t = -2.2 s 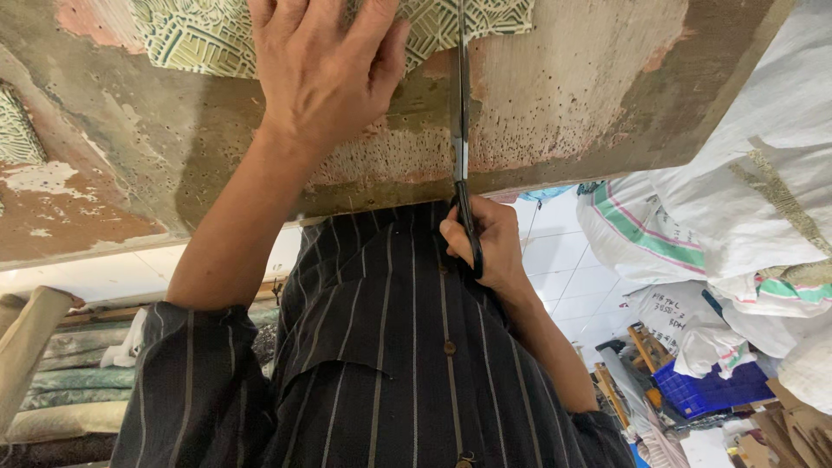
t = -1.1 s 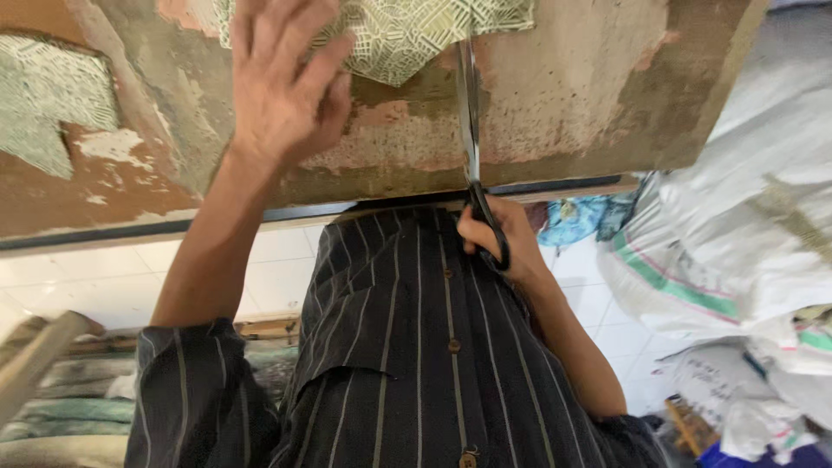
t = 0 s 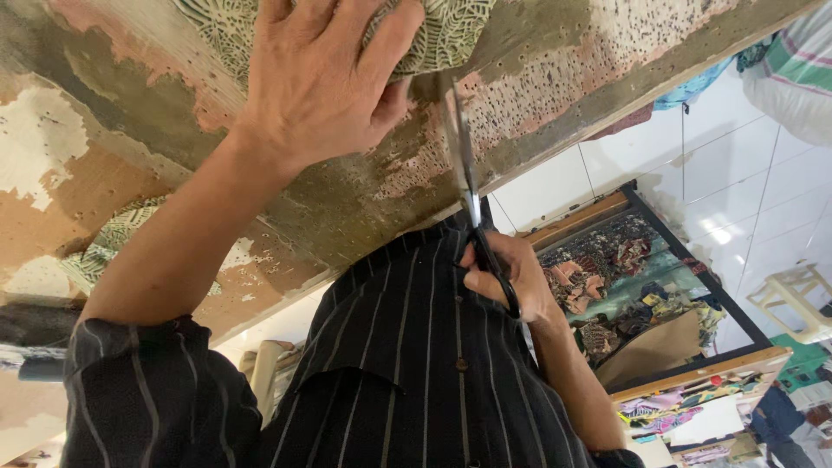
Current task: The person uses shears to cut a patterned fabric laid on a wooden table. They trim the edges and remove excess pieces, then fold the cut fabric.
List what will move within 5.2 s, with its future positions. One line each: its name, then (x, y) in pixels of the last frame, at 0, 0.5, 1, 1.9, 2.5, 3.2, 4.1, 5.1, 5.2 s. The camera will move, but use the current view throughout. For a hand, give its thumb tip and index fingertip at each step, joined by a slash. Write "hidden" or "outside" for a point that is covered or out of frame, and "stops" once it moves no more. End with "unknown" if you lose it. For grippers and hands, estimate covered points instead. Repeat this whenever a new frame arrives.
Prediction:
black-handled shears: (472, 202) (470, 177) (487, 189) (673, 12) outside outside outside outside outside
large green patterned fabric panel: (377, 26) (377, 26) (377, 26) (377, 26) outside outside outside outside outside
right hand: (470, 277)/(467, 264) (455, 246)/(462, 244) (476, 258)/(478, 252) (708, 110)/(695, 94) (787, 94)/(772, 70) (621, 82)/(617, 82) (640, 64)/(649, 67) outside/(693, 3) (671, 27)/(660, 32)

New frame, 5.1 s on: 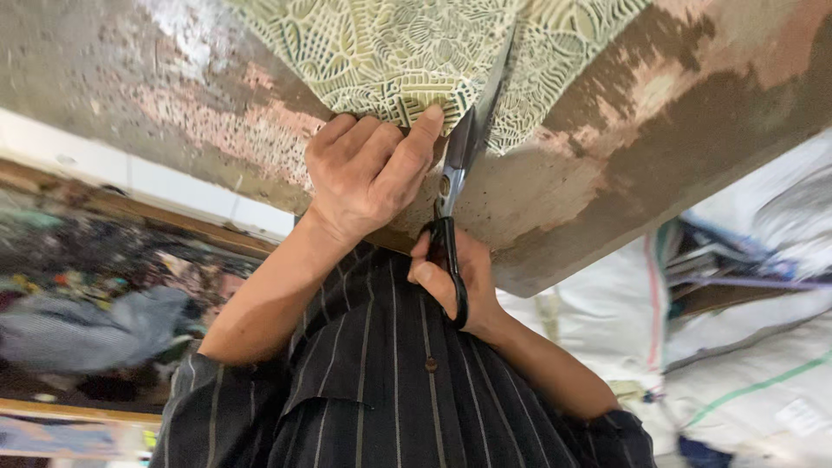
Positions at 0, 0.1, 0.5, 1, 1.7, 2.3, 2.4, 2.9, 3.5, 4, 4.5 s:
black-handled shears: (452, 182) (439, 186) (426, 189) (444, 191) (540, 158) (598, 100) (606, 95) (621, 77) (628, 74) (626, 43) outside
large green patterned fabric panel: (416, 45) (418, 57) (388, 58) (393, 58) (484, 18) outside outside outside outside outside outside
left hand: (416, 126)/(435, 104) (416, 129)/(435, 110) (408, 140)/(432, 122) (418, 139)/(440, 118) (436, 120)/(438, 94) (438, 97)/(417, 70) (424, 100)/(415, 67) (419, 96)/(404, 66) (428, 84)/(406, 64) (426, 86)/(404, 65) (415, 83)/(397, 64)
right hand: (422, 268)/(420, 256) (402, 264)/(401, 253) (376, 257)/(375, 250) (401, 262)/(406, 259) (555, 242)/(568, 233) (647, 181)/(659, 165) (654, 175)/(668, 158) (683, 154)/(694, 139) (698, 144)/(713, 131) (713, 106)/(748, 87) (785, 24)/outside

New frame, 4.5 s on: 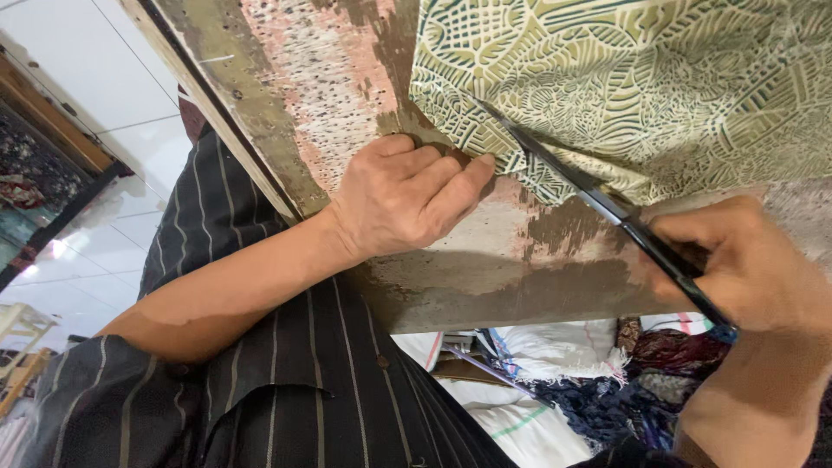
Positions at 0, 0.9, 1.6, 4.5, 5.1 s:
black-handled shears: (606, 205) (638, 156) (494, 264) (144, 78) (182, 80)
large green patterned fabric panel: (624, 85) (612, 4) (699, 157) stops
small leaf-shaped fabric offcut: hidden (455, 119) (393, 247) (209, 147) (209, 147)
left hand: (480, 173)/(486, 156) (459, 165)/(477, 145) (398, 248)/(398, 249) unknown
right hand: (639, 279)/(646, 263) (694, 232)/(716, 220) (548, 318)/(554, 311) outside outside

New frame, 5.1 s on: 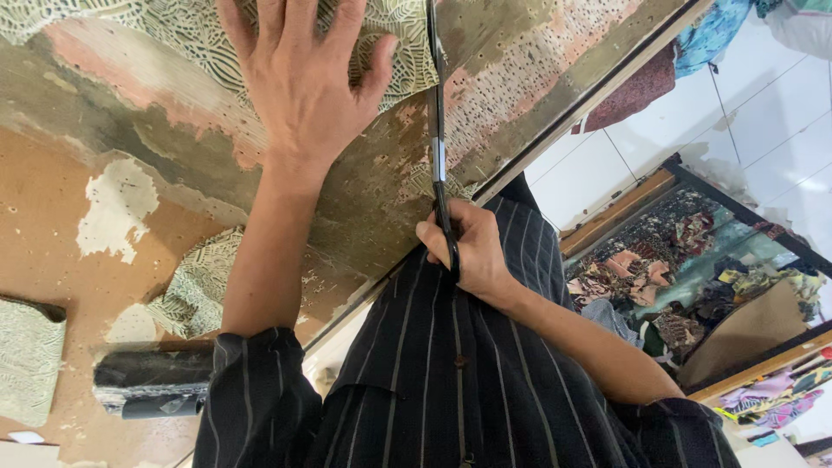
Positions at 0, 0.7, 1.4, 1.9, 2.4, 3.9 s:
black-handled shears: (439, 159) outside outside stops
large green patterned fabric panel: (351, 32) (351, 32) outside outside hidden outside
left hand: (371, 38)/outside (362, 53)/(355, 38) outside outside unknown
right hand: (422, 223)/(432, 235) outside outside unknown

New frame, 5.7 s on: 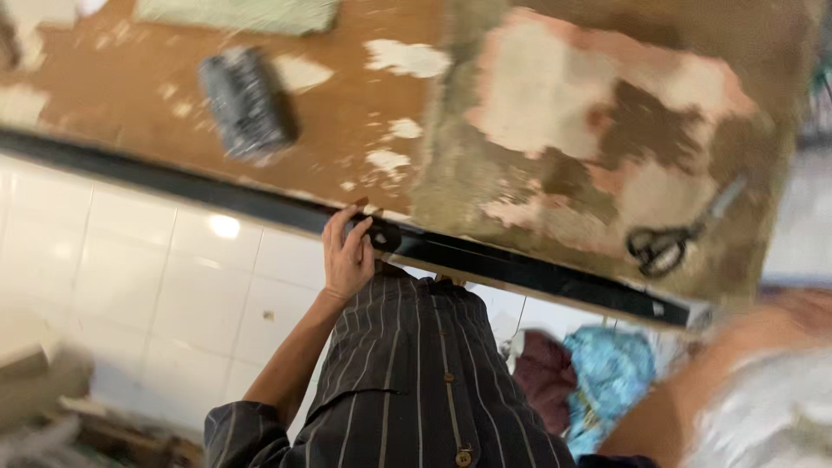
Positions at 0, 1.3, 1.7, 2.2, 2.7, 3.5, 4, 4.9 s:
large green patterned fabric panel: (241, 10) outside outside outside (200, 2) outside outside outside
folded patterned fabric panel: (241, 23) (241, 23) (241, 23) (241, 23) (241, 23) outside outside outside
left hand: (362, 239)/(365, 220) (32, 232)/(23, 222) (163, 12)/outside unknown
right hand: (753, 237)/(782, 233) (246, 12)/(252, 13) (230, 13)/(236, 17) unknown

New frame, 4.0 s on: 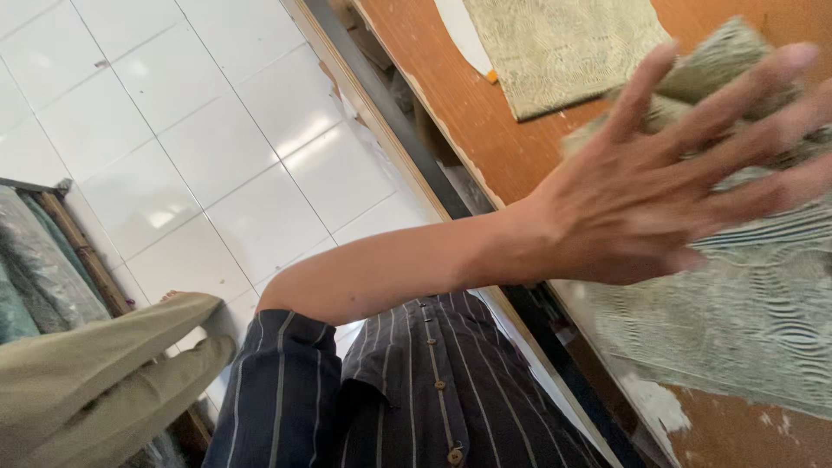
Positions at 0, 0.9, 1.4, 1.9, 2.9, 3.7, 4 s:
large green patterned fabric panel: (715, 286) (674, 222) (666, 209) (623, 235) stops
folded patterned fabric panel: (715, 351) (642, 271) (626, 253) (643, 215) stops
bundle of small patterned fabric pieces: hidden hidden outside outside (502, 144) (616, 223) (613, 225)

